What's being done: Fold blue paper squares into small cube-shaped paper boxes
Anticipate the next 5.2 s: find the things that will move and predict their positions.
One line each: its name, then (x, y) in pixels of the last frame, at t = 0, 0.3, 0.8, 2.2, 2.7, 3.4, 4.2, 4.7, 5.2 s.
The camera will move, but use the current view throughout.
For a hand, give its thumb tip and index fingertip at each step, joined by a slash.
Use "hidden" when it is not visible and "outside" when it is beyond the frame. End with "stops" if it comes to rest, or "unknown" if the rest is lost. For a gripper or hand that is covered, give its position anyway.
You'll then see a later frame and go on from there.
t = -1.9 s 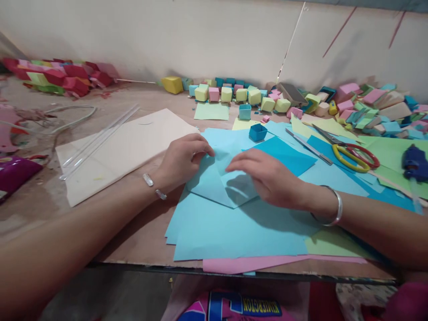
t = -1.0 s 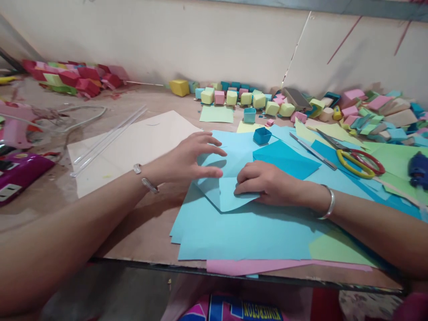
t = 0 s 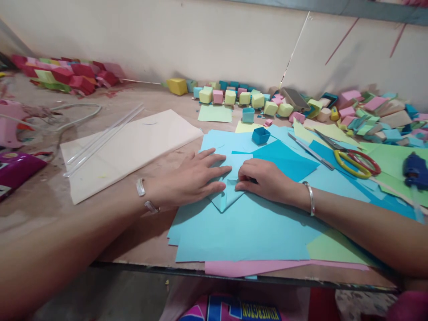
left hand: (226, 189)/(232, 173) (226, 205)/(234, 172) (225, 192)/(234, 176) (230, 195)/(235, 171) (229, 195)/(236, 171) (227, 192)/(238, 189) (228, 188)/(239, 188) stops
right hand: (235, 187)/(244, 184) (235, 185)/(242, 184) (234, 185)/(242, 183) (242, 173)/(243, 179) (247, 171)/(246, 176) (246, 168)/(241, 172) (257, 176)/(249, 177) (252, 178)/(247, 178) (237, 192)/(244, 178)

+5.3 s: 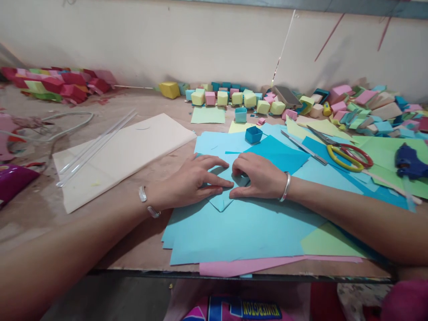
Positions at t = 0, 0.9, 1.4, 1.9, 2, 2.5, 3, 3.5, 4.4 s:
light blue creased paper square: (221, 179) (218, 179) (220, 178) (220, 177) (220, 175) (213, 166) (219, 162) (221, 164) (222, 169)
left hand: (223, 189)/(233, 189) (221, 190)/(222, 196) (224, 190)/(227, 191) (225, 191)/(227, 189) (226, 197)/(230, 193) (211, 173)/(220, 176) (211, 174)/(221, 184) (219, 185)/(219, 181) (206, 176)/(215, 185)
right hand: (230, 195)/(236, 178) (216, 204)/(219, 179) (214, 223)/(211, 173) (237, 156)/(232, 154) (239, 157)/(231, 155) (246, 163)/(227, 162) (248, 158)/(232, 159) (236, 177)/(233, 183) (234, 188)/(233, 186)

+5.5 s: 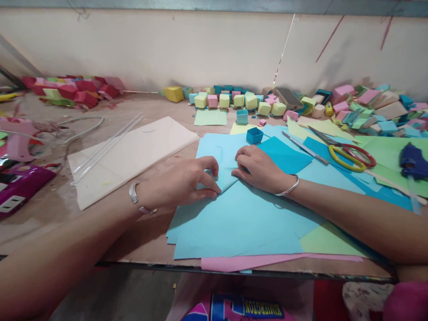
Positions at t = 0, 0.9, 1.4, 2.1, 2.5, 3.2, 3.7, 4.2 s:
right hand: (233, 172)/(240, 172) (242, 174)/(243, 176) (243, 172)/(242, 174) (236, 169)/(241, 170) (237, 175)/(246, 177) (235, 170)/(243, 175) stops

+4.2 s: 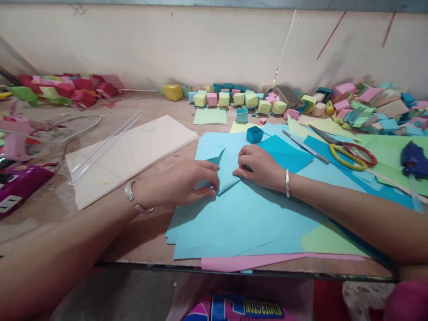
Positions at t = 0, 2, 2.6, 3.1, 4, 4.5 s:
left hand: (217, 193)/(217, 191) (218, 196)/(227, 198) stops
right hand: (233, 172)/(242, 173) (233, 169)/(240, 170) (234, 169)/(231, 167) stops

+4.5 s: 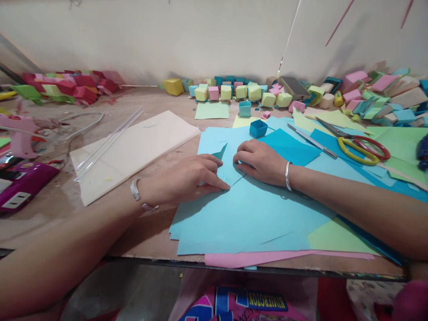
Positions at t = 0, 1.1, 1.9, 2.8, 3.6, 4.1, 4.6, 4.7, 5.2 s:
left hand: (219, 188)/(230, 193) (218, 188)/(229, 193) (219, 188)/(229, 193) (219, 189)/(228, 192) (221, 197)/(227, 194) (220, 196)/(227, 193) stops
right hand: (238, 163)/(235, 164) (247, 160)/(238, 161) (246, 169)/(236, 164) (250, 163)/(235, 164) (248, 158)/(237, 162) stops

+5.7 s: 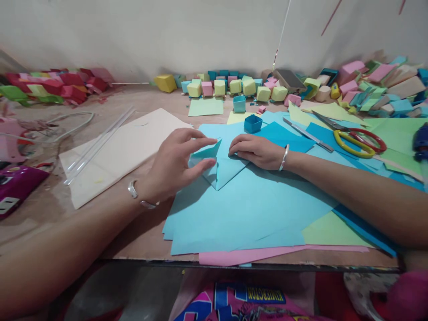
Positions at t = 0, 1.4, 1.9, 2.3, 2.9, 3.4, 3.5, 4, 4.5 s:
left hand: (216, 164)/(218, 144) (224, 183)/(216, 174) (215, 173)/(213, 177) (215, 167)/(213, 165) (222, 176)/(217, 153) (217, 164)/(219, 168) (215, 163)/(217, 165) (213, 157)/(207, 155) (216, 161)/(213, 137)
right hand: (237, 154)/(230, 159) (233, 172)/(233, 171) (234, 162)/(234, 165) (233, 161)/(237, 163) (233, 163)/(232, 155) (231, 158)/(232, 155) (231, 157)/(234, 154) (230, 158)/(237, 153) (230, 151)/(237, 149)

